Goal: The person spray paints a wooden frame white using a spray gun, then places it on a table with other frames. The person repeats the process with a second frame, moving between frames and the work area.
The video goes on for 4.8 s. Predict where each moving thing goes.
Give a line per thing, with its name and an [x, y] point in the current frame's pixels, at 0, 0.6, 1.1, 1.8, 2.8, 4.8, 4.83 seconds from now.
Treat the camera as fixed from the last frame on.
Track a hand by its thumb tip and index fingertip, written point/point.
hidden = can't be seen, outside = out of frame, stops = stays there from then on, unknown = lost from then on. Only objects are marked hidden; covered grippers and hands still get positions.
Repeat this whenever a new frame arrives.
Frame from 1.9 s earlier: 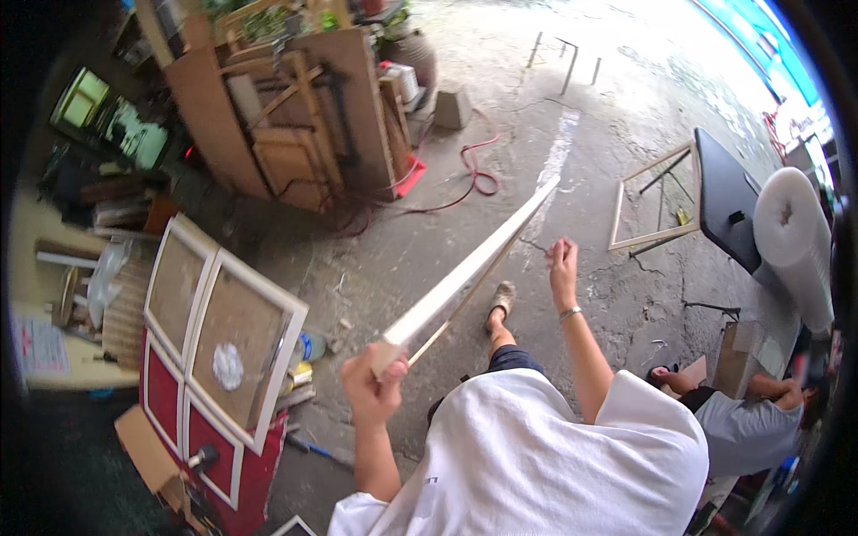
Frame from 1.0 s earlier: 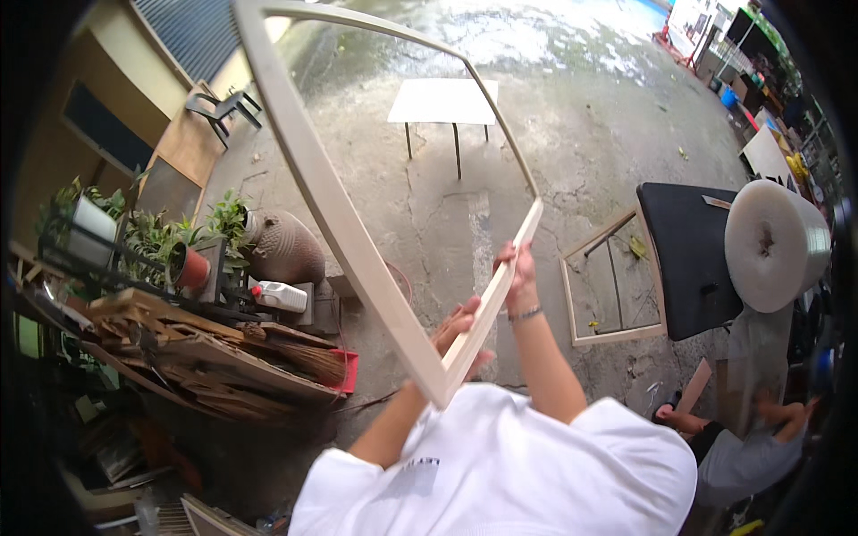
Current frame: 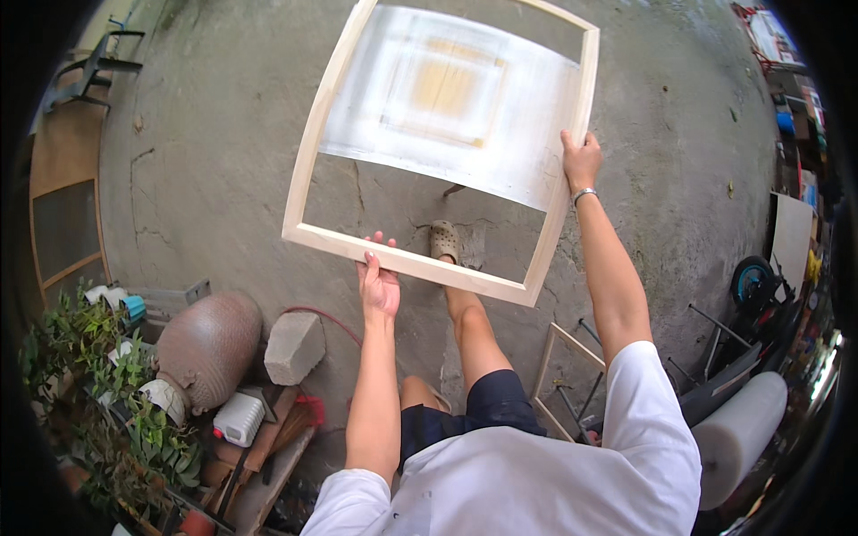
large light wooden frame: [449, 134] [433, 118] [445, 106] stops
metal spray gun with cup: hidden hidden hidden hidden [175, 489] outside outside
red air hose: [328, 319] [328, 319] [328, 319] [328, 319] [304, 533] outside outside
left hand: [367, 251]/[368, 236] [377, 224]/[379, 225] unknown
right hand: [565, 131]/[577, 135] [562, 113]/[575, 110] [398, 278]/[398, 272] [311, 481]/[311, 475] [337, 499]/[338, 493] outside outside

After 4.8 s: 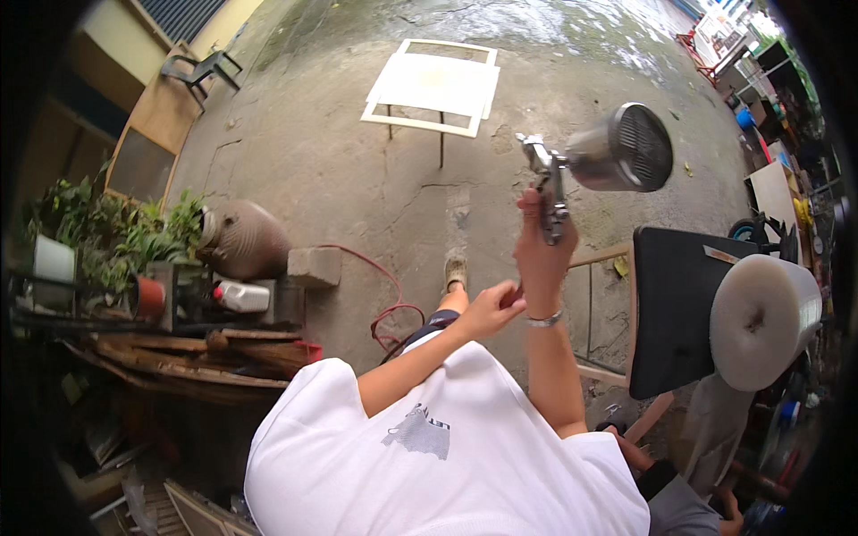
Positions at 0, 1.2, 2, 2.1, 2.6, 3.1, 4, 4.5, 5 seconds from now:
metal spray gun with cup: [587, 163] [557, 5] [527, 35] [526, 40] [521, 70] [509, 98] [516, 59] [518, 37] [514, 19]
red air hose: [399, 322] [538, 81] [536, 88] [537, 91] [534, 118] [526, 137] [532, 105] [530, 86] [527, 74]
left hand: [519, 309]/[513, 295] [498, 140]/[490, 146] [500, 129]/[491, 140] [495, 133]/[487, 143] [475, 152]/[470, 168] [464, 165]/[462, 184] [476, 137]/[474, 153] [486, 122]/[484, 134] [489, 118]/[488, 129]
right hand: [524, 197]/[526, 196] [554, 17]/[557, 23] [529, 47]/[535, 52] [530, 52]/[535, 56] [529, 84]/[533, 84] [523, 109]/[523, 107] [522, 70]/[528, 74] [519, 48]/[528, 55] [514, 29]/[523, 37]

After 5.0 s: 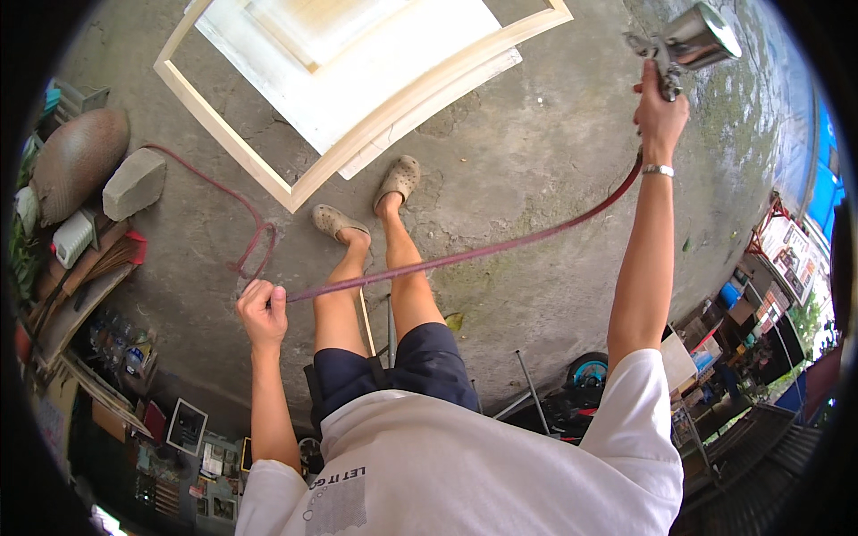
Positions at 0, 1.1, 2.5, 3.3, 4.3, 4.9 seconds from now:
metal spray gun with cup: [678, 51] [382, 196] [610, 86] [577, 81] outside outside
red air hose: [456, 257] [304, 382] [408, 299] [380, 331] [188, 318] [137, 261]
left hand: [283, 284]/[271, 301] [204, 330]/[206, 341] [249, 298]/[242, 315] [232, 295]/[229, 313] [131, 308]/[142, 321] [84, 266]/[97, 282]
right hand: [646, 62]/[638, 87] [368, 258]/[387, 260] [575, 110]/[574, 129] [540, 129]/[545, 151] outside/[378, 19] [254, 16]/[273, 19]

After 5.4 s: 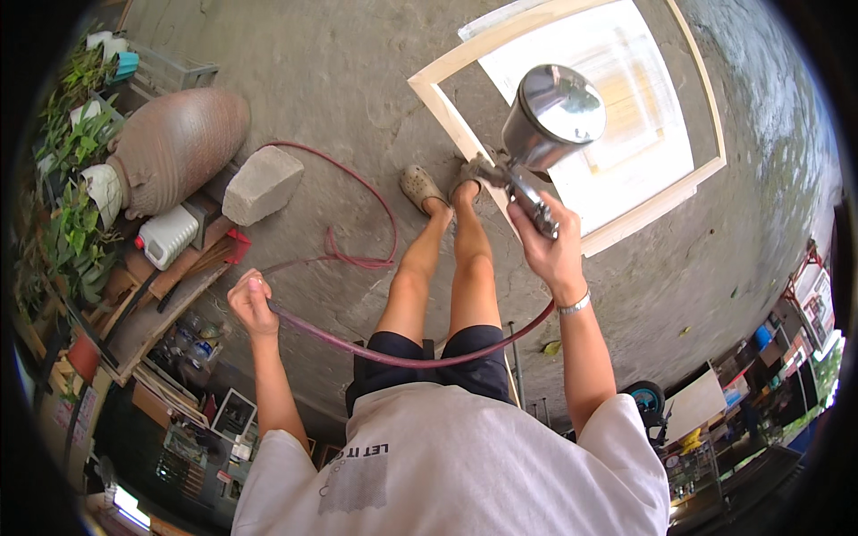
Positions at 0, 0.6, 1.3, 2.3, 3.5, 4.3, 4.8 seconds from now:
metal spray gun with cup: [534, 145] [678, 62] [755, 55] [587, 99] outside [760, 54] [629, 80]
red air hose: [409, 362] [514, 241] [610, 133] [441, 308] [545, 222] [607, 134] [470, 296]
left hand: [253, 276]/[262, 297] [297, 189]/[286, 223] [365, 149]/[333, 185] [260, 192]/[260, 228] [266, 181]/[270, 219] [321, 132]/[305, 177] [256, 166]/[257, 210]
right hand: [516, 205]/[524, 202] [650, 79]/[647, 95] [725, 43]/[717, 57] [560, 148]/[568, 151] [651, 13]/[656, 45] [732, 43]/[723, 58] [601, 119]/[601, 122]

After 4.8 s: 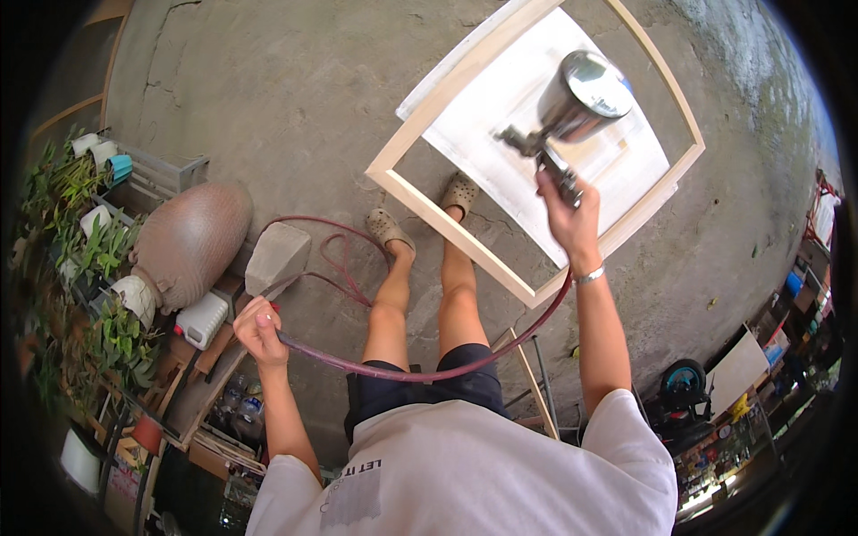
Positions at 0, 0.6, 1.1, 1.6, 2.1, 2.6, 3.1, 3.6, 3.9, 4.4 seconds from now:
metal spray gun with cup: [563, 121] [520, 151] [675, 49] [628, 314] [503, 423] [524, 388] [436, 317] [341, 245] [370, 264] [486, 342]
red air hose: [429, 377] [424, 390] [492, 218] [270, 224] [316, 324] [329, 323] [205, 254] [150, 225] [163, 237] [280, 289]
left hand: [260, 311]/[271, 330] [270, 316]/[275, 333] [238, 251]/[239, 275] [159, 30]/[152, 63] [297, 72]/[256, 62] [307, 114]/[265, 100] [222, 24]/[195, 37] [197, 22]/[176, 35] [204, 36]/[182, 46] [253, 90]/[217, 87]
right hand: [539, 176]/[543, 174] [511, 211]/[512, 203] [659, 34]/[651, 56] [593, 298]/[575, 287] [488, 408]/[476, 395] [502, 372]/[485, 368] [395, 305]/[384, 306] [290, 253]/[295, 256] [317, 264]/[318, 266] [458, 326]/[443, 323]

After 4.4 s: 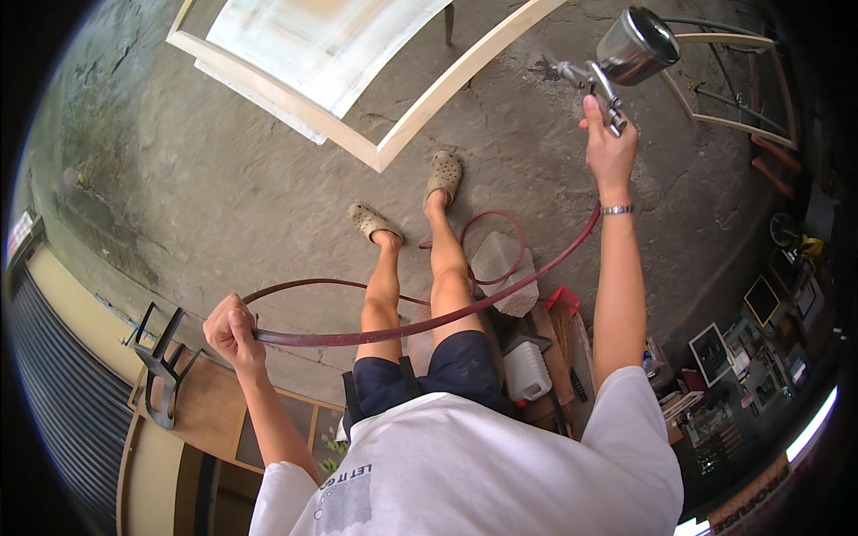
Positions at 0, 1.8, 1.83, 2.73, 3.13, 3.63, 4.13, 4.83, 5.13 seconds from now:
metal spray gun with cup: [617, 67] [483, 180] [505, 157] [650, 35] [428, 186] outside hidden [173, 31] outside
red air hose: [429, 323] [367, 403] [375, 393] [470, 293] [316, 381] [165, 329] [93, 185] [82, 226] [81, 177]
left hand: [233, 306]/[242, 330] [217, 344]/[231, 359] [218, 342]/[232, 358] [246, 271]/[249, 304] [197, 285]/[202, 309] [101, 330]/[122, 341] [59, 263]/[81, 277] [53, 244]/[73, 261] [51, 222]/[69, 243]
right hand: [587, 99]/[585, 118] [466, 234]/[476, 235] [480, 215]/[489, 219] [622, 64]/[620, 80] [423, 245]/[435, 238] [322, 24]/[345, 46] unknown

